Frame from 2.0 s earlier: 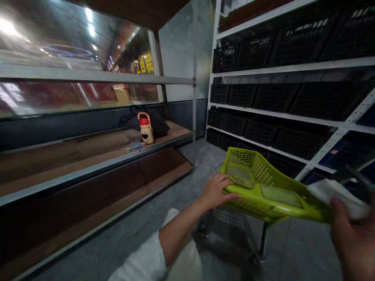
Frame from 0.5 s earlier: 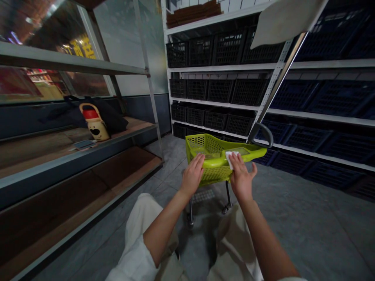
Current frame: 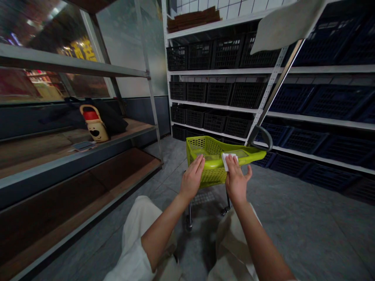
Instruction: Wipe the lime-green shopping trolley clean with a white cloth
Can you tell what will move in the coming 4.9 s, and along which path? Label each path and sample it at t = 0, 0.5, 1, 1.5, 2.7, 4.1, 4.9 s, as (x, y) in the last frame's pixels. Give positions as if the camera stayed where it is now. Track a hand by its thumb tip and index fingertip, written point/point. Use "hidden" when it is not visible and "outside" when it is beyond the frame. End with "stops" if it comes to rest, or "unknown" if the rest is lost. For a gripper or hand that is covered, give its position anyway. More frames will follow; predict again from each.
white cloth: (229, 160) (224, 161) (209, 165) (211, 165) (227, 161) (209, 165) (213, 164)
left hand: (200, 170)/(206, 157) (202, 177)/(205, 159) stops
right hand: (229, 173)/(224, 156) (224, 173)/(220, 157) (215, 176)/(207, 160) (217, 177)/(208, 162) (226, 173)/(222, 156) (213, 178)/(205, 162) (218, 177)/(210, 162)

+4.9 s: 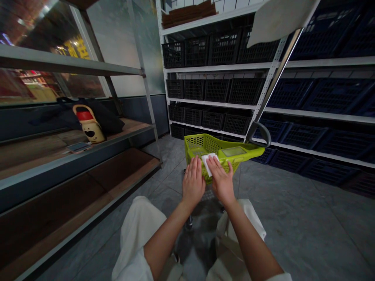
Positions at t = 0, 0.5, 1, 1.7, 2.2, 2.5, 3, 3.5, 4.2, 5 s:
white cloth: (210, 162) (220, 160) (210, 163) (208, 164) (207, 164) (221, 161) (210, 163) (208, 165) (209, 163) (218, 160)
right hand: (215, 175)/(207, 159) (222, 174)/(216, 157) (214, 176)/(206, 161) (212, 177)/(204, 161) (208, 176)/(202, 160) (224, 174)/(218, 157) (214, 176)/(207, 160) (210, 178)/(203, 162) (214, 176)/(206, 159) (222, 173)/(215, 157)

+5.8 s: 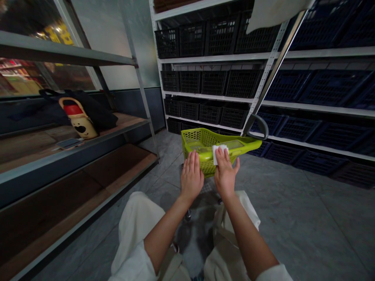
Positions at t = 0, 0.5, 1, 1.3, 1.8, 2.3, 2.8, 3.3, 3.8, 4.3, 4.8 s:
white cloth: (219, 153) (222, 152) (214, 155) (212, 155) (221, 152) (221, 152) (214, 155) (203, 158) (204, 158) (220, 154) (215, 155)
right hand: (219, 166)/(215, 149) (223, 166)/(219, 149) (217, 168)/(211, 151) (212, 168)/(209, 151) (221, 166)/(218, 148) (223, 165)/(220, 148) (218, 167)/(211, 151) (206, 172)/(198, 156) (206, 171)/(200, 153) (221, 167)/(217, 150) (219, 168)/(213, 151)

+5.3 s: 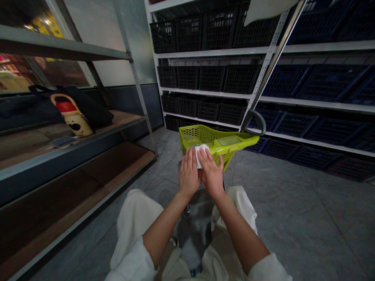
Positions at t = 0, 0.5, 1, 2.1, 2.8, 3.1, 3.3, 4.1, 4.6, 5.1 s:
white cloth: (202, 154) (207, 152) (220, 149) (209, 152) (216, 150) (201, 154) (210, 152) (220, 149) (220, 149) (204, 155)
right hand: (204, 167)/(196, 152) (208, 165)/(203, 148) (221, 162)/(218, 145) (213, 164)/(206, 149) (219, 163)/(214, 147) (204, 167)/(197, 151) (214, 165)/(207, 149) (220, 162)/(217, 145) (223, 162)/(218, 145) (209, 168)/(201, 152)

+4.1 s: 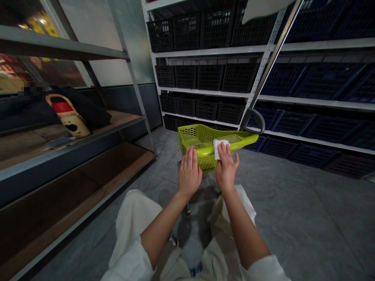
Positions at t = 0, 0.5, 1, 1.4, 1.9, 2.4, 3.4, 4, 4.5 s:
white cloth: (220, 148) (220, 148) (203, 154) (209, 150) (221, 147) stops
right hand: (220, 161)/(217, 144) (223, 161)/(218, 144) (208, 167)/(201, 151) (211, 164)/(205, 147) (221, 161)/(218, 144) (222, 160)/(218, 144) (221, 161)/(215, 145) stops

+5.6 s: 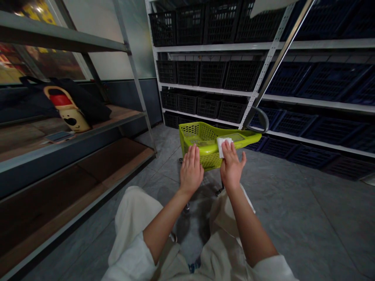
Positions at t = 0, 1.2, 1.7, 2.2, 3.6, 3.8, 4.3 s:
white cloth: (224, 145) (219, 147) (223, 146) (221, 146) (205, 150) (223, 146) (223, 146)
right hand: (225, 159)/(221, 142) (219, 162)/(216, 144) (222, 160)/(219, 143) (221, 160)/(218, 143) (211, 162)/(202, 147) (225, 159)/(220, 143) (225, 159)/(221, 142)

